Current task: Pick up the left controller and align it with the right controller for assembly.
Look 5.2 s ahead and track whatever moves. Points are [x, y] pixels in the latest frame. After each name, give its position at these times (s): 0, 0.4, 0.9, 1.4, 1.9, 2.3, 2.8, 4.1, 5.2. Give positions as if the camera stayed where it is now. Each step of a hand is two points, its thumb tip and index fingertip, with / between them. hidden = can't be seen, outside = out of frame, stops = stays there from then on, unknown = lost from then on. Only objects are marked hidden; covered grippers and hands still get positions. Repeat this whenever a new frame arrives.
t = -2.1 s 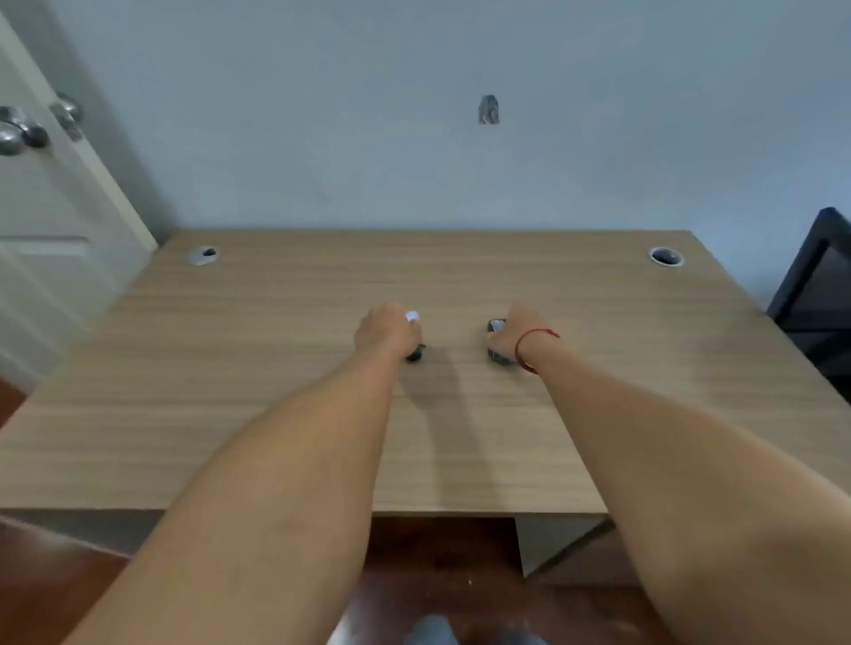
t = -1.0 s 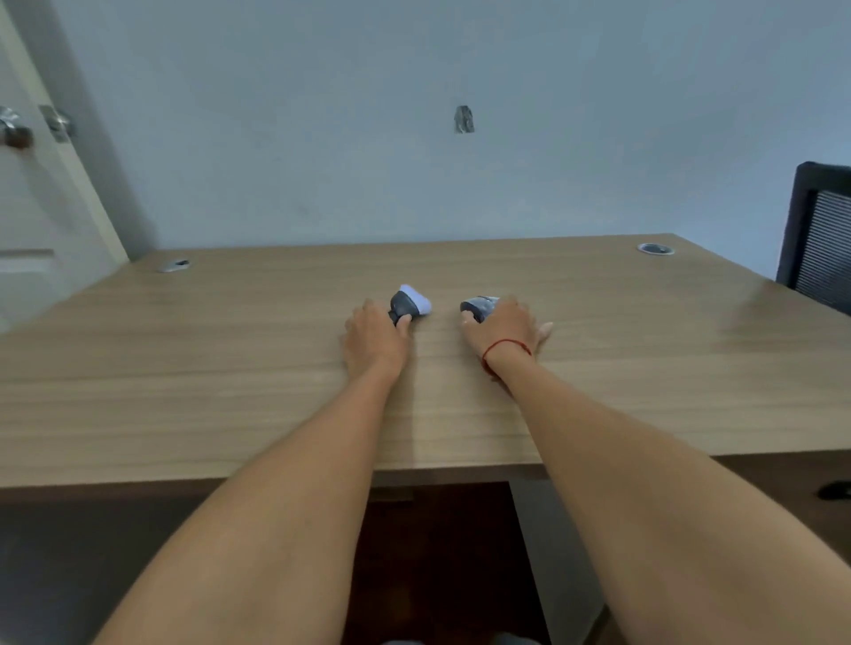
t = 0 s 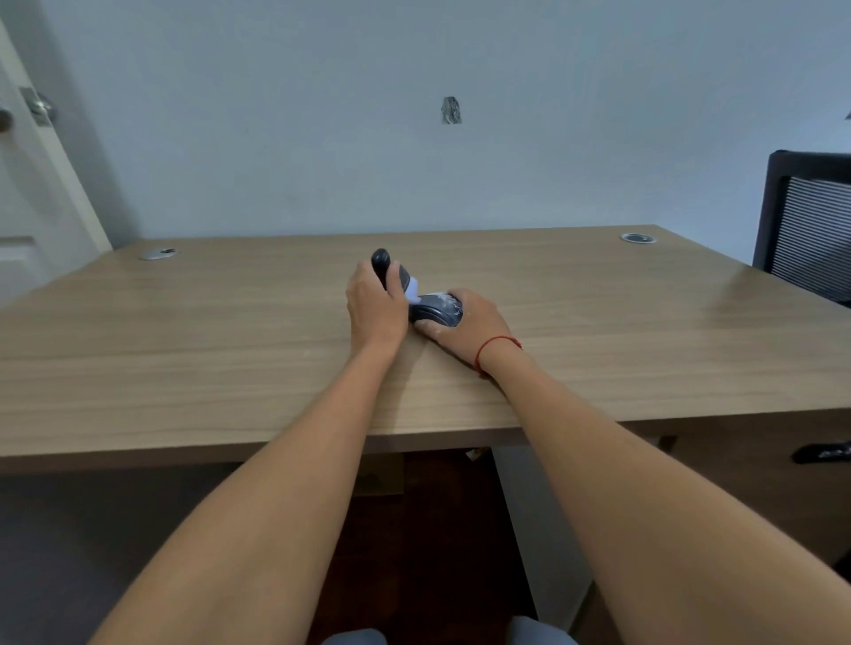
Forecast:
black-handled brush with white bristles: [398, 277] [400, 275] [413, 269] [403, 285] [416, 273] [410, 281] [416, 273] [410, 300] [417, 293]
left hand: [388, 261]/[382, 272] [392, 261]/[385, 271] [405, 254]/[399, 264] [399, 270]/[392, 273] [408, 264]/[402, 261] [403, 268]/[396, 263] [410, 264]/[406, 258] [401, 277]/[397, 296] [405, 271]/[401, 282]
right hand: [415, 323]/[434, 311] [416, 324]/[438, 312] [420, 321]/[441, 311] [418, 319]/[443, 308] [421, 322]/[443, 312] [421, 322]/[442, 316] [416, 320]/[445, 316] [452, 290]/[454, 308] [452, 290]/[453, 306]

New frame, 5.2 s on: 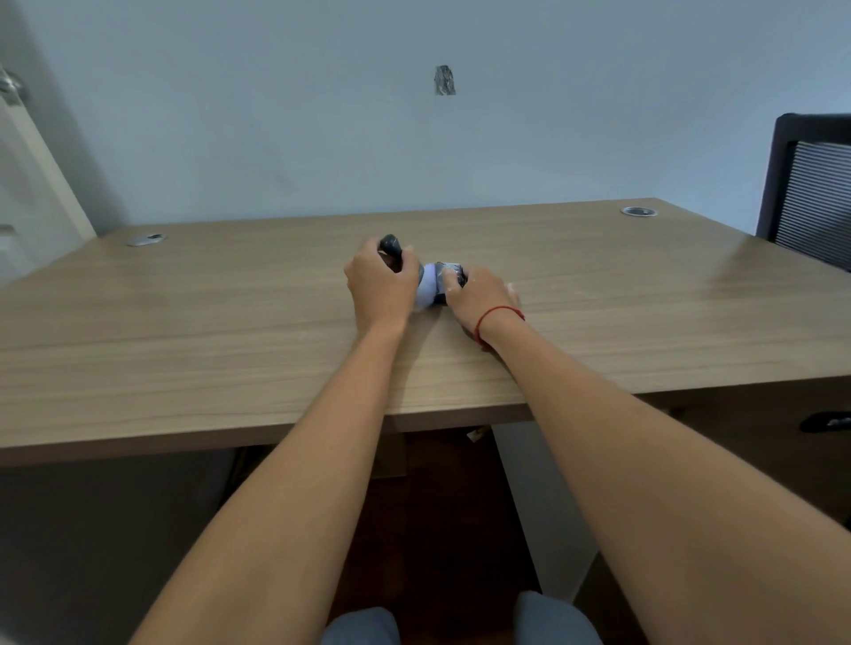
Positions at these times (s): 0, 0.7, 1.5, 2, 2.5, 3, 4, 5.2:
black-handled brush with white bristles: [415, 271] [412, 272] [415, 265] [409, 253] [409, 243] [403, 254] [402, 260] [419, 258]
left hand: [402, 248]/[398, 260] [401, 246]/[395, 251] [408, 247]/[403, 262] [403, 241]/[398, 255] [399, 229]/[398, 227] [393, 238]/[389, 238] [395, 246]/[388, 234] [412, 242]/[405, 234]
right hand: [451, 268]/[453, 284] [454, 268]/[455, 286] [452, 269]/[452, 288] [449, 271]/[451, 291] [423, 293]/[448, 290] [428, 297]/[451, 278] [431, 301]/[459, 271] [415, 300]/[456, 275]

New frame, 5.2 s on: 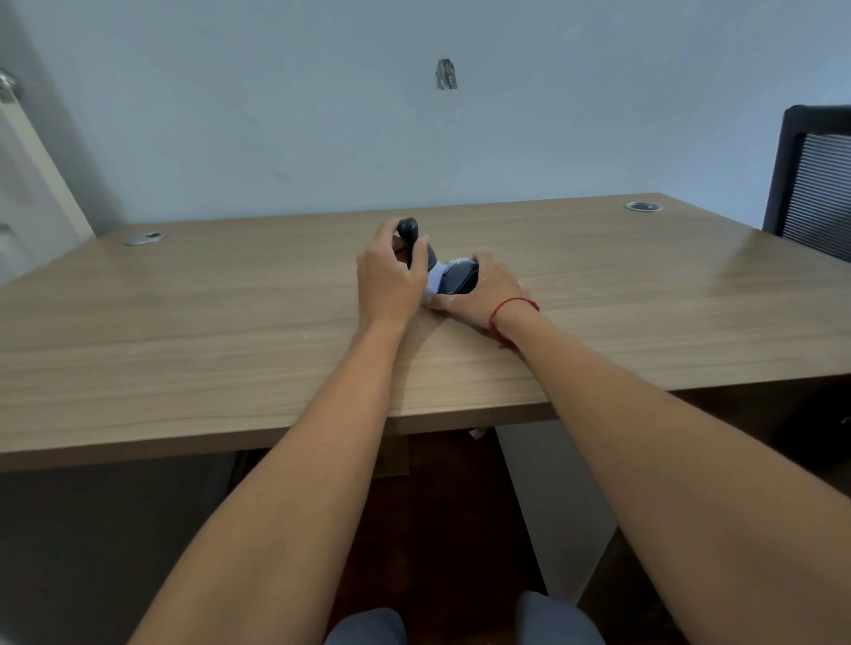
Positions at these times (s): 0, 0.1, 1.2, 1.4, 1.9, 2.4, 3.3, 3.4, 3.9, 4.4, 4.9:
left hand: [417, 238]/[410, 230] [411, 242]/[404, 236] [426, 238]/[415, 230] [401, 232]/[390, 229] [414, 232]/[403, 226] [399, 233]/[390, 233] [423, 233]/[417, 235] [431, 235]/[427, 229] [419, 236]/[408, 229] [403, 239]/[397, 245] [406, 243]/[396, 246]
right hand: [420, 298]/[461, 272] [419, 298]/[462, 271] [421, 304]/[458, 273] [423, 307]/[459, 268] [418, 301]/[453, 274] [419, 301]/[449, 284] [410, 304]/[445, 289] [411, 303]/[444, 289] [413, 302]/[448, 291] [452, 274]/[451, 288] [449, 269]/[455, 287]

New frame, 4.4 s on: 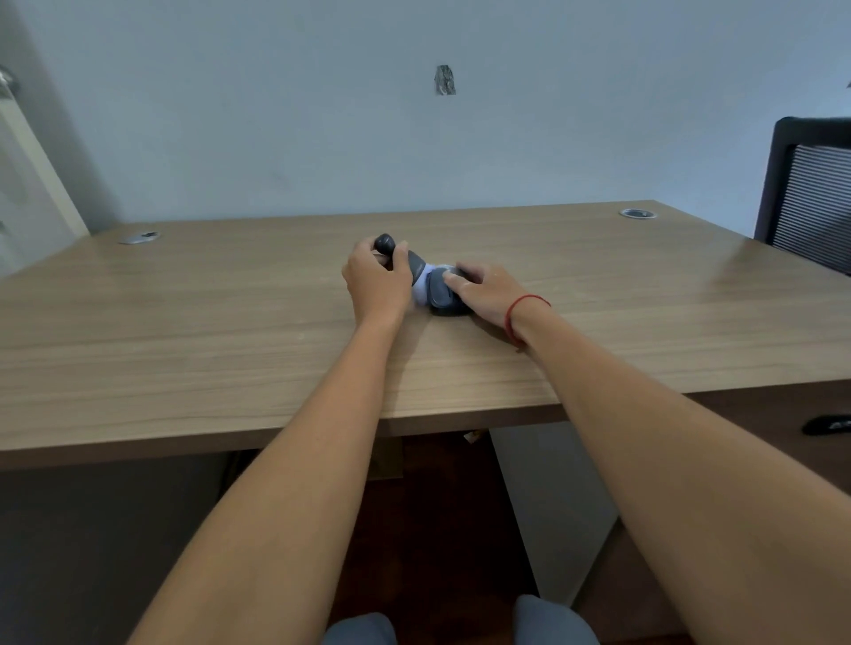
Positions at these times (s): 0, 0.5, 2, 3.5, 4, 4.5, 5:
black-handled brush with white bristles: [411, 265] [417, 274] [416, 245] [427, 250] [408, 256] [421, 256] [420, 261]
left hand: [400, 242]/[395, 248] [404, 246]/[394, 249] [406, 225]/[400, 224] [427, 232]/[424, 233] [397, 233]/[392, 240] [421, 240]/[416, 236] [419, 243]/[416, 240]
right hand: [449, 278]/[448, 292] [446, 272]/[452, 290] [425, 284]/[449, 294] [420, 297]/[445, 293] [443, 299]/[450, 289] [451, 300]/[444, 271] [421, 294]/[475, 254]

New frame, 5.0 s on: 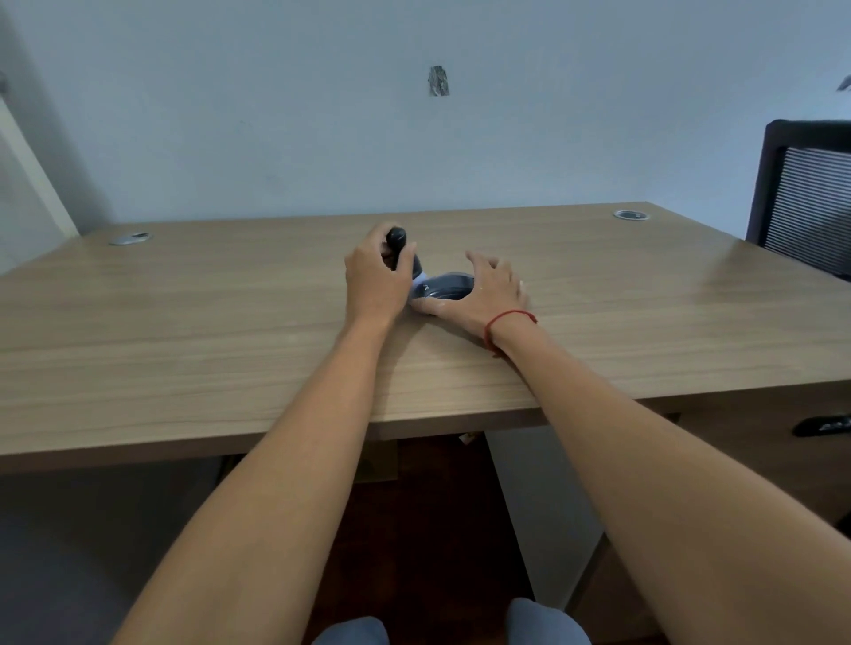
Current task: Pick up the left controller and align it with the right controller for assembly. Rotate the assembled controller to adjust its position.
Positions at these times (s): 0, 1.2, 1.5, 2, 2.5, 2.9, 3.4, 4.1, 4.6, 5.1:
black-handled brush with white bristles: [411, 262] [425, 250] [425, 247] [409, 261] [399, 260] [407, 260] [402, 260] [439, 261] [437, 264] [432, 264]
dark grey computer mouse: [444, 287] [447, 286] [442, 289] [439, 289] [438, 287] [439, 294] [436, 294] [443, 294] [440, 298] [434, 301]
left hand: [410, 244]/[407, 241] [422, 228]/[420, 218] [421, 227]/[419, 217] [413, 246]/[411, 239] [390, 236]/[383, 240] [395, 234]/[382, 237] [404, 241]/[394, 235] [451, 245]/[448, 230] stops
right hand: [411, 295]/[467, 255] [415, 302]/[436, 288] [413, 304]/[431, 292] [411, 302]/[444, 296] [412, 299]/[431, 294] [449, 275]/[446, 268] [431, 280]/[442, 279] [399, 313]/[431, 283] [403, 311]/[443, 263] [408, 320]/[441, 266]

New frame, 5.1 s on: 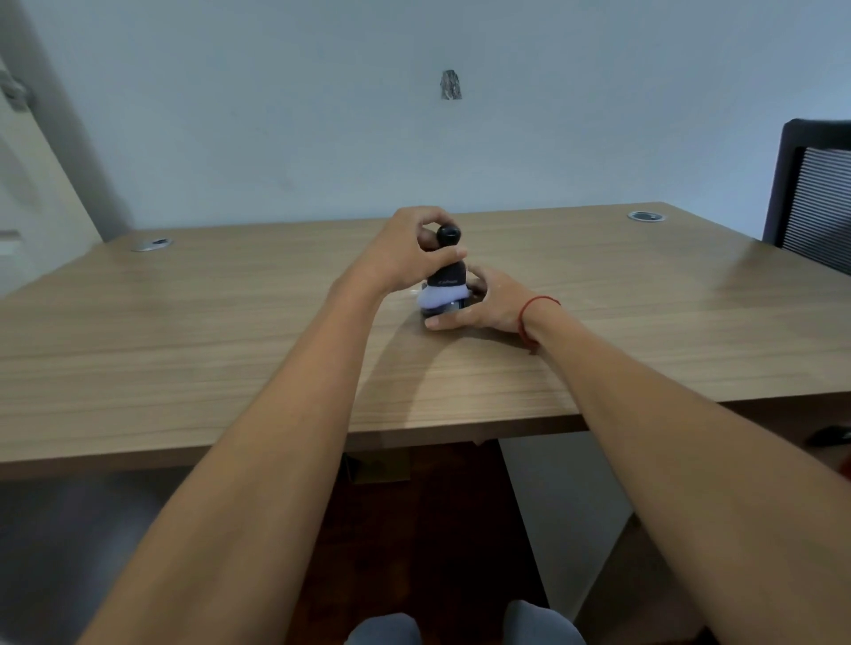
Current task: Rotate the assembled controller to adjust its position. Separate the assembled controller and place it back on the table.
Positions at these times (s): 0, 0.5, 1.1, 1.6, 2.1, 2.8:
black-handled brush with white bristles: [447, 271] [440, 276] [440, 265] [448, 261] [424, 265] [403, 293]
dark grey computer mouse: [448, 307] [457, 305] [447, 298] [445, 299] [444, 300] [449, 287]
left hand: [463, 253]/[458, 238] [455, 259]/[450, 245] [447, 255]/[443, 245] [460, 248]/[456, 239] [431, 252]/[423, 245] [422, 309]/[423, 298]
right hand: [423, 327]/[455, 272] [428, 320]/[468, 261] [433, 324]/[469, 258] [432, 322]/[477, 265] [427, 321]/[474, 263] [443, 297]/[453, 291]

